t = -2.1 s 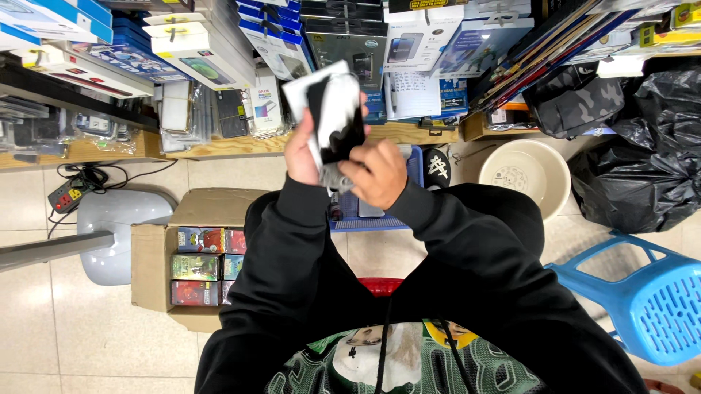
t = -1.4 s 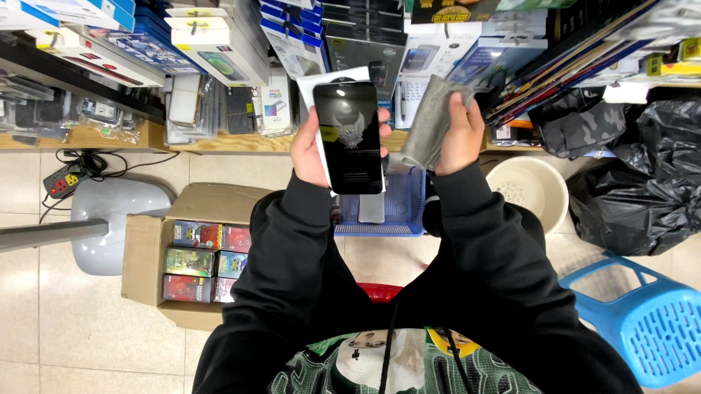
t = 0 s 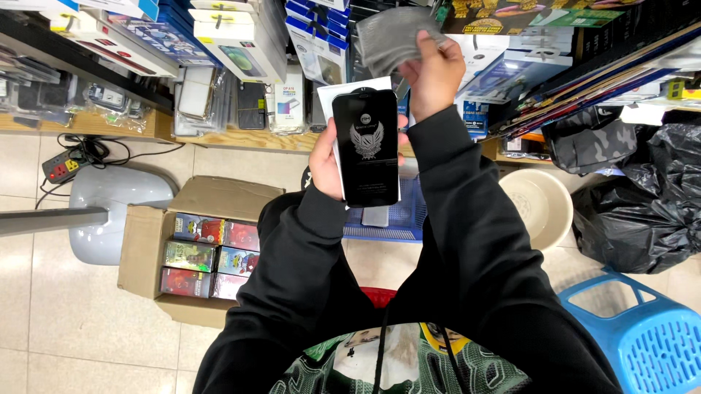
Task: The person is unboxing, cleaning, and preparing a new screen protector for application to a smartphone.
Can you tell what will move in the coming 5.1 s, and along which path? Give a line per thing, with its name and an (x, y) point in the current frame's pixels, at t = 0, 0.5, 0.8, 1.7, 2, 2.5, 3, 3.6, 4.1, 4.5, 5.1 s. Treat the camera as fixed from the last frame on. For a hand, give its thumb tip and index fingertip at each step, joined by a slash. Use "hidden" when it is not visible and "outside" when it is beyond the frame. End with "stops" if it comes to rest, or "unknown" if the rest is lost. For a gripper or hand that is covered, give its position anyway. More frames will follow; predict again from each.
gray cleaning cloth: (394, 37) (398, 34) (399, 35) (403, 33) (409, 36) stops
black screen protector with eagle logo: (367, 148) (371, 166) (365, 162) (378, 130) (369, 124) (389, 139) (436, 183) (453, 192) (563, 130) (533, 143) (495, 125)
white paper sleeve: (335, 120) (347, 130) (340, 128) (356, 116) (350, 108) (360, 112) (414, 143) (414, 181) (426, 167) (427, 188) (437, 200)
left hand: (334, 120)/(389, 109) (343, 127)/(397, 131) (337, 125)/(391, 127) (367, 126)/(382, 97) (359, 119)/(377, 101) (360, 109)/(415, 107) (412, 139)/(462, 158) (422, 157)/(457, 171) (426, 163)/(411, 173) (430, 187)/(422, 188) (427, 161)/(444, 166)
right hand: (426, 34)/(430, 41) (427, 36)/(441, 45) (423, 40)/(457, 32) (421, 52)/(444, 46) (423, 63)/(422, 56) (442, 83)/(439, 99) (493, 138)/(451, 123) (513, 190)/(440, 139) (658, 110)/(571, 59) (620, 113)/(513, 75) (545, 109)/(488, 85)

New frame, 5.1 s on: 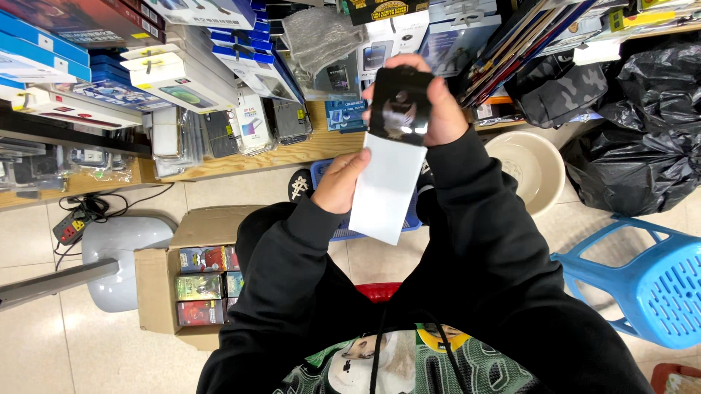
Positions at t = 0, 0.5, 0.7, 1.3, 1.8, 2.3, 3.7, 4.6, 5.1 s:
white paper sleeve: (387, 188) (355, 159) (353, 157) (328, 113) (345, 115) (334, 113) (344, 114) (327, 111) (330, 128)
left hand: (366, 153)/(388, 154) (329, 126)/(349, 137) (325, 124)/(346, 130) (304, 119)/(287, 108) (337, 126)/(305, 114) (309, 118)/(298, 112) (338, 128)/(307, 117) (301, 115)/(289, 104) (281, 115)/(271, 102)
right hand: (436, 82)/(388, 69) (373, 116)/(349, 105) (366, 120)/(353, 103) (367, 108)/(374, 109) (349, 120)/(389, 105) (359, 108)/(370, 95) (350, 123)/(384, 99) (366, 106)/(363, 101) (340, 151)/(333, 137)

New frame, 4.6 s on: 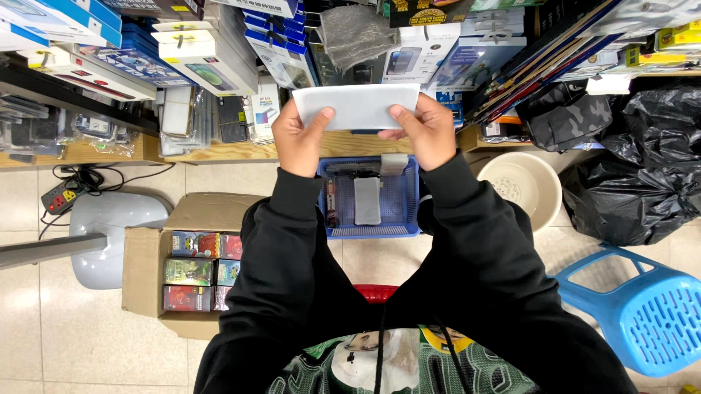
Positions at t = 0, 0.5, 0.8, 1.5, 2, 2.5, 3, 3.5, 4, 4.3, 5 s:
white paper sleeve: (356, 107) (348, 126) (357, 115) stops
white paper sleeve: (367, 200) (367, 200) (367, 200) (365, 198) (364, 197) (375, 199) (369, 183) (349, 129) (322, 143) (328, 163) (340, 154)
left hand: (328, 109)/(318, 96) (306, 107)/(298, 92) (319, 114)/(318, 104) (370, 142)/(373, 135) (447, 235)/(444, 230) (438, 237)/(434, 225) (368, 137)/(361, 125) (341, 108)/(351, 98) (304, 109)/(351, 82) (297, 124)/(350, 100) (304, 119)/(371, 131)
right hand: (393, 107)/(390, 102) (354, 150)/(349, 135) (360, 139)/(355, 123) (373, 199)/(383, 192) (357, 208)/(378, 207) (376, 207)/(384, 207) (352, 182)/(360, 179) (376, 132)/(374, 132) (361, 191)/(348, 188) (349, 194)/(352, 205) (366, 184)/(359, 178)

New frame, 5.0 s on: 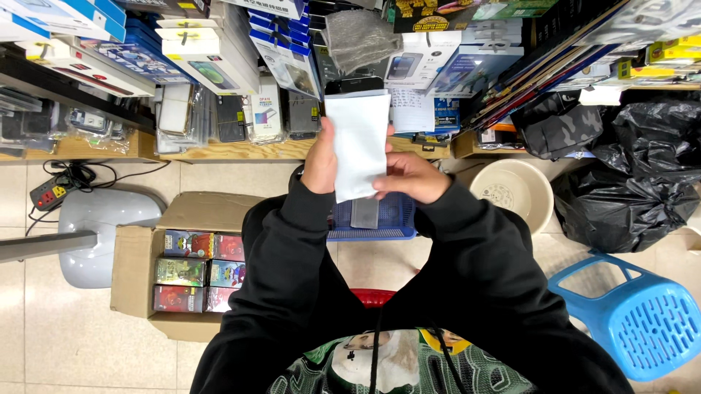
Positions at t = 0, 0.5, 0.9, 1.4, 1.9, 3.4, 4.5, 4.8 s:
white paper sleeve: (359, 147) (405, 202) (408, 206) (404, 204) (407, 199) (393, 239) (343, 134) (328, 133)
black screen protector with eagle logo: (355, 85) (419, 146) (428, 142) (422, 146) (430, 138) (404, 179) (373, 163) (359, 152)
left hand: (318, 114)/(384, 127) (381, 161)/(434, 175) (391, 169)/(442, 191) (393, 175)/(436, 182) (407, 177)/(429, 173) (378, 150)/(433, 169) (348, 141)/(391, 131) (334, 139)/(372, 119)
right hand: (374, 182)/(367, 176) (458, 157)/(403, 121) (471, 158)/(417, 116) (459, 148)/(412, 127) (443, 123)/(444, 128) (441, 123)/(395, 121) (410, 160)/(406, 101) (415, 150)/(408, 97)

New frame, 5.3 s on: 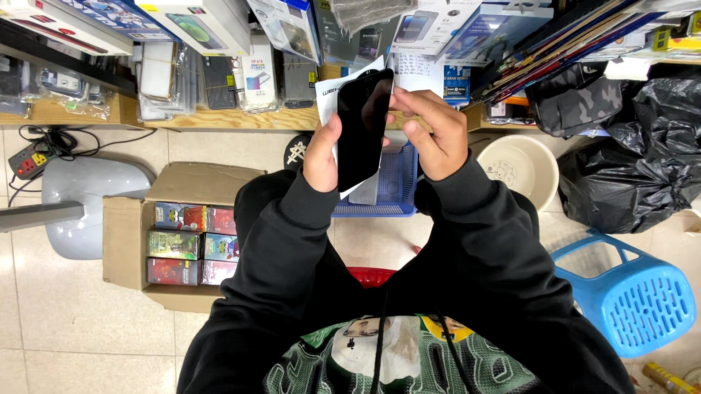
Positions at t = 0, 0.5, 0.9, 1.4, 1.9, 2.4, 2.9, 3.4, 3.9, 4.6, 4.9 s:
white paper sleeve: (328, 106) (328, 110) (329, 111) (329, 108) (343, 108) (274, 73) (308, 81) (349, 109) (297, 75) (368, 105) (368, 101)
black screen protector with eagle logo: (363, 130) (364, 133) (365, 135) (364, 132) (375, 143) (325, 108) (350, 122) (377, 149) (340, 110) (381, 150) (379, 149)
left hand: (335, 114)/(376, 93) (336, 122)/(368, 106) (338, 118)/(368, 102) (339, 115)/(371, 98) (347, 116)/(378, 102) (285, 84)/(345, 71) (318, 93)/(367, 86) (357, 115)/(395, 115) (297, 78)/(362, 67) (367, 118)/(397, 114) (365, 119)/(381, 104)
right hand: (406, 124)/(395, 90) (406, 122)/(395, 95) (408, 122)/(396, 98) (410, 122)/(402, 89) (402, 149)/(390, 89) (352, 212)/(319, 168) (363, 199)/(335, 148) (417, 144)/(413, 79) (344, 218)/(314, 180) (403, 153)/(396, 90) (380, 168)/(375, 104)

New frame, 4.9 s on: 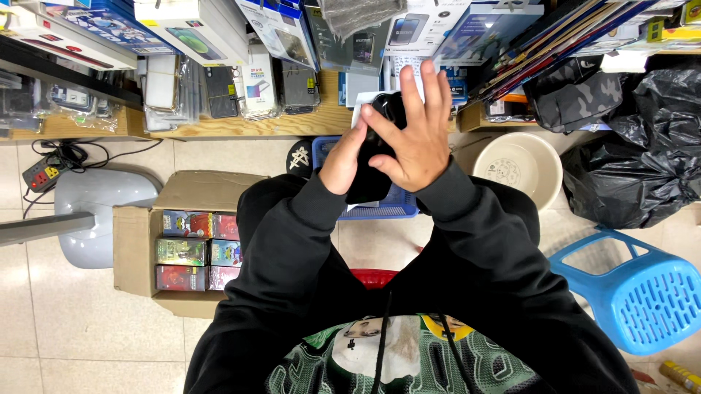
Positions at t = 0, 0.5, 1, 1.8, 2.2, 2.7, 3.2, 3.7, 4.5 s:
white paper sleeve: (361, 103) (335, 102) (330, 97) (366, 162) (345, 160) (345, 162) (325, 146) (341, 170) (319, 151)
black screen protector with eagle logo: (375, 150) (369, 144) (368, 146) (325, 114) (303, 102) (312, 103) (337, 111) (318, 108) (323, 109)
left hand: (359, 120)/(375, 106) (338, 113)/(376, 104) (332, 107)/(383, 110) (282, 88)/(339, 73) (256, 83)/(309, 57) (257, 84)/(317, 61) (291, 85)/(348, 77) (275, 84)/(331, 69) (279, 85)/(320, 62)
right hand: (374, 167)/(366, 105) (395, 145)/(400, 75) (406, 162)/(400, 88) (391, 177)/(355, 131) (393, 190)/(355, 150) (388, 191)/(365, 137) (363, 219)/(337, 172) (388, 200)/(361, 155) (368, 223)/(341, 176)

